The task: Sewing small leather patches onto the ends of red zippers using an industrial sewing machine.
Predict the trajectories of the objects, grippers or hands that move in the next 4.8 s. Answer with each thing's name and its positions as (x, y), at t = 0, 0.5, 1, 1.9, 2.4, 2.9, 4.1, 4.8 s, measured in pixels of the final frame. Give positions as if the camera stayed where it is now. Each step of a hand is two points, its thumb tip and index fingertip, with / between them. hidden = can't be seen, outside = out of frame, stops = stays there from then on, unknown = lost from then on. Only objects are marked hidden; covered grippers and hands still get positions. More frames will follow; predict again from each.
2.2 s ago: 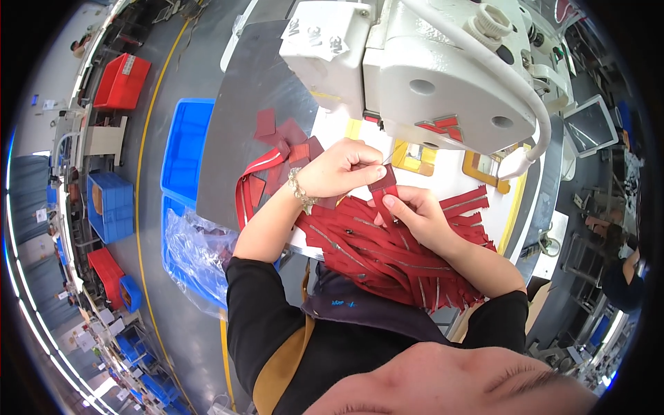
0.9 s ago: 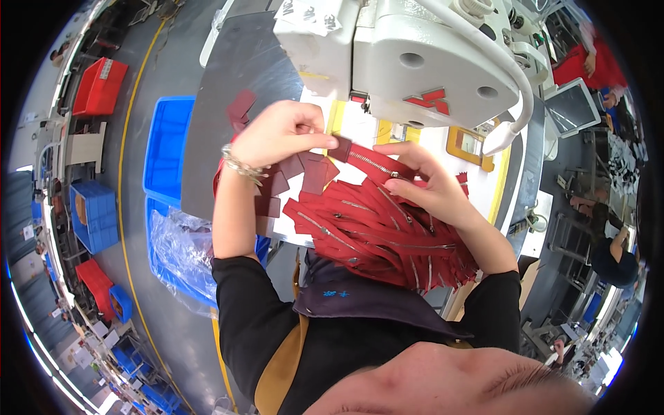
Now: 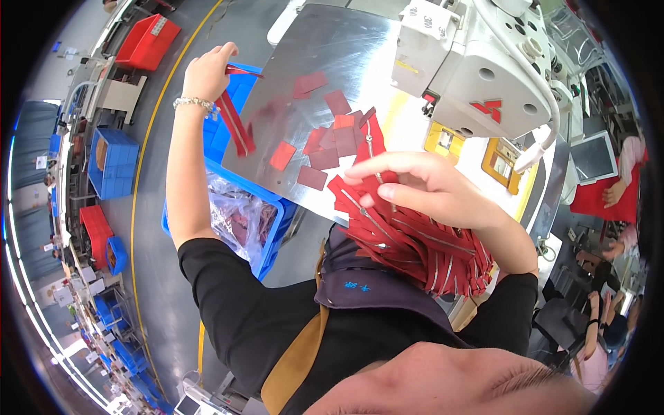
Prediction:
red zipper with leather end patch: (373, 161) (277, 75) (275, 27) (297, 72) stops
thread-linked bunch of red zippers: (230, 116) hidden hidden (263, 169) (263, 169) (263, 169) (214, 171) (203, 150)
pile of dark red leather patches: (330, 140) (330, 140) (333, 140) (329, 140) (312, 154) stops
left hand: (223, 67)/(233, 54) (254, 58)/(252, 53) (314, 101)/(311, 78) (341, 165)/(320, 129) (283, 159)/(274, 146) (289, 109)/(267, 104) (147, 72)/(151, 67) unknown
right hand: (383, 190)/(354, 174) (284, 70)/(277, 49) (297, 7)/(296, 5) (330, 81)/(328, 68) (357, 133)/(345, 103) (346, 160)/(323, 125) stops

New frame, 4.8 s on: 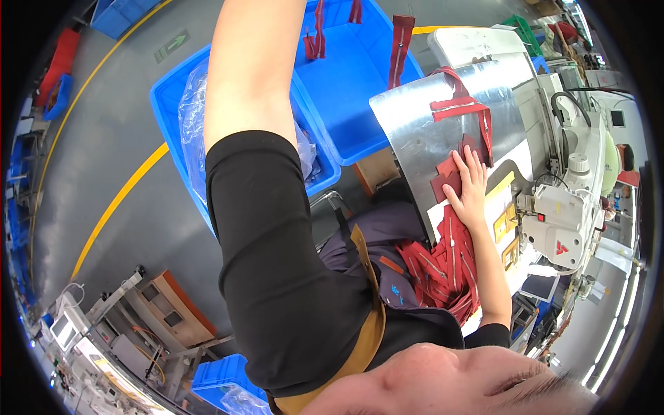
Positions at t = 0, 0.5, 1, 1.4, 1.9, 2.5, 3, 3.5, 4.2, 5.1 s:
thread-linked bunch of red zippers: (328, 56) (327, 36) (328, 41) (332, 68) (332, 68) (332, 68) (332, 68) hidden hidden hidden
pile of dark red leather patches: (450, 173) (450, 173) (450, 173) (450, 173) (455, 174) (470, 189) (472, 193) (477, 199) stops
small dark red leather patch: hidden hidden hidden hidden hidden hidden hidden (459, 188) (465, 302) (478, 288)
right hand: (444, 186)/(456, 153) (443, 184)/(455, 153) (440, 184)/(452, 152) (442, 180)/(453, 151) (453, 181)/(459, 160) (484, 267)/(491, 252) (486, 302)/(498, 291) (483, 301)/(495, 292) (475, 296)/(476, 288) (478, 293)/(479, 289)

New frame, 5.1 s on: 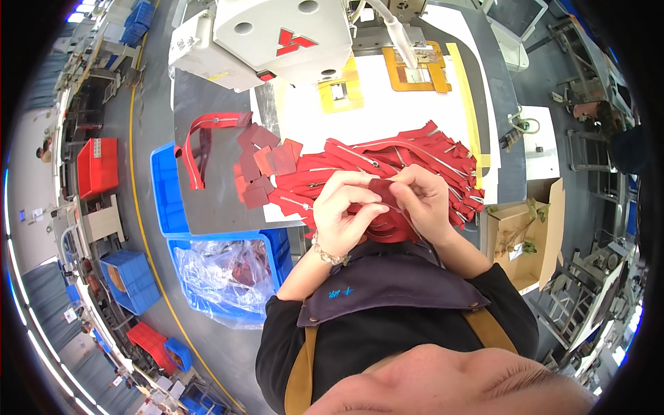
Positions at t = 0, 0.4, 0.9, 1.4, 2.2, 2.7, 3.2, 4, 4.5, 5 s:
small dark red leather patch: (383, 192) (380, 180) (381, 173) (382, 171) (382, 178) (382, 171) (385, 169) (382, 162) (382, 164) (382, 158)
left hand: (385, 206)/(373, 196) (379, 189)/(368, 189) (376, 180)/(365, 184) (378, 178)/(366, 183) (379, 179)/(376, 177) (380, 173)/(388, 173) (381, 171)/(387, 174) (380, 165)/(387, 166) (377, 167)/(382, 170) (376, 161)/(381, 166)
right hand: (391, 195)/(389, 188) (385, 195)/(385, 180) (387, 180)/(383, 170) (388, 179)/(384, 169) (392, 179)/(388, 174) (392, 173)/(389, 170) (393, 172)/(389, 167) (391, 165)/(390, 165) (390, 169)/(389, 166) (391, 162)/(391, 165)

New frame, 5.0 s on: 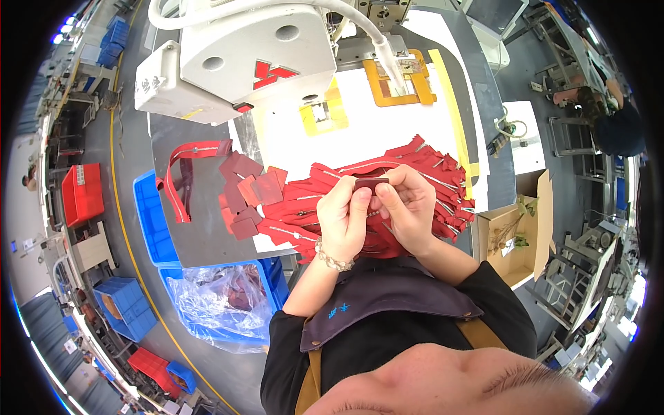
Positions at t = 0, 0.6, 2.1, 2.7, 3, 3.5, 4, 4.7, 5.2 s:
small dark red leather patch: (370, 184) (370, 183) (369, 171) (368, 174) (370, 177) (372, 179) (372, 175) (372, 174) (323, 112)
left hand: (365, 187)/(370, 191) (364, 185)/(369, 188) (362, 175)/(354, 180) (358, 173)/(348, 180) (360, 175)/(350, 181) (358, 171)/(350, 173) (367, 179)/(361, 184) (363, 175)/(356, 175) (318, 135)/(314, 120)
right hand: (380, 188)/(380, 190) (377, 188)/(378, 189) (371, 182)/(376, 184) (373, 182)/(376, 181) (376, 182)/(380, 182) (379, 184)/(381, 180) (379, 180)/(382, 179) (378, 177)/(383, 178) (325, 112)/(333, 121)

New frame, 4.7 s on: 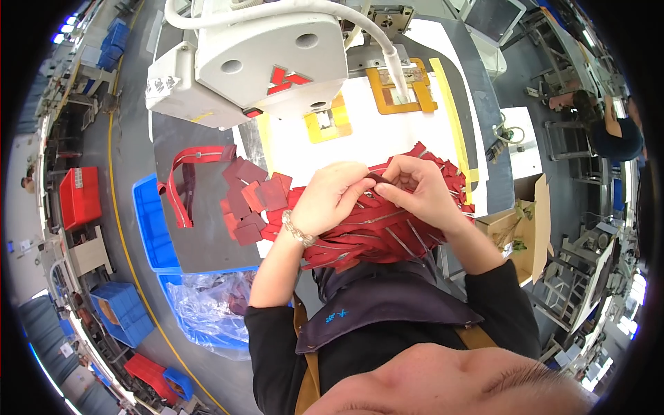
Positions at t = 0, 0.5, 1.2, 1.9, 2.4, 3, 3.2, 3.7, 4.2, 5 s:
small dark red leather patch: (378, 179) (327, 119) (327, 120) (327, 121) (328, 123) (329, 126) (328, 126) (327, 120) stops
left hand: (368, 181)/(360, 181) (323, 141)/(319, 126) (320, 145)/(322, 128) (321, 145)/(323, 128) (314, 155)/(318, 134) (300, 151)/(303, 135) (296, 152)/(297, 137) (304, 171)/(313, 156) (293, 239)/(285, 225) (351, 266)/(343, 244)
right hand: (383, 182)/(388, 184) (329, 119)/(337, 127) (325, 116)/(336, 125) (344, 122)/(349, 121) (366, 129)/(340, 123) (363, 135)/(340, 128) (363, 139)/(341, 127) (362, 136)/(343, 123) (401, 243)/(392, 241) (416, 284)/(394, 276)

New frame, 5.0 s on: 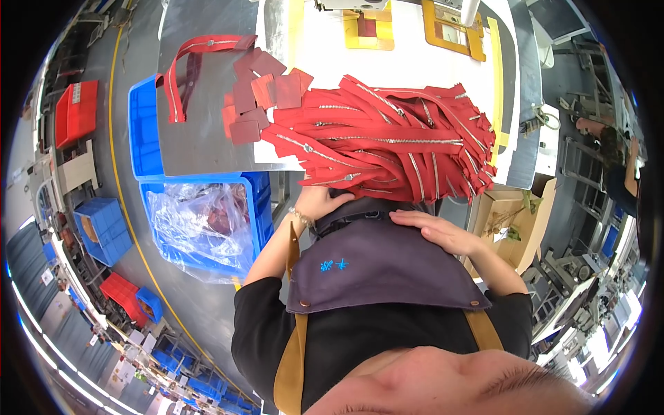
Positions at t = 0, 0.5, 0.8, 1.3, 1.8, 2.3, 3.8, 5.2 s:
large pile of red zippers: (384, 140) (384, 140) (384, 140) (384, 140) (390, 139) (394, 141) (421, 120) (413, 123)
left hand: (349, 197)/(345, 172) (372, 197)/(375, 165) (377, 190)/(375, 166) (388, 192)/(381, 186) (382, 205)/(389, 187) (376, 201)/(374, 190) (411, 170)/(411, 149) (378, 157)/(390, 125)
right hand: (420, 232)/(397, 218) (413, 205)/(403, 198) (416, 194)/(411, 189) (412, 198)/(417, 172) (444, 197)/(419, 171) (437, 204)/(430, 176) (454, 201)/(458, 174) (435, 205)/(436, 202)

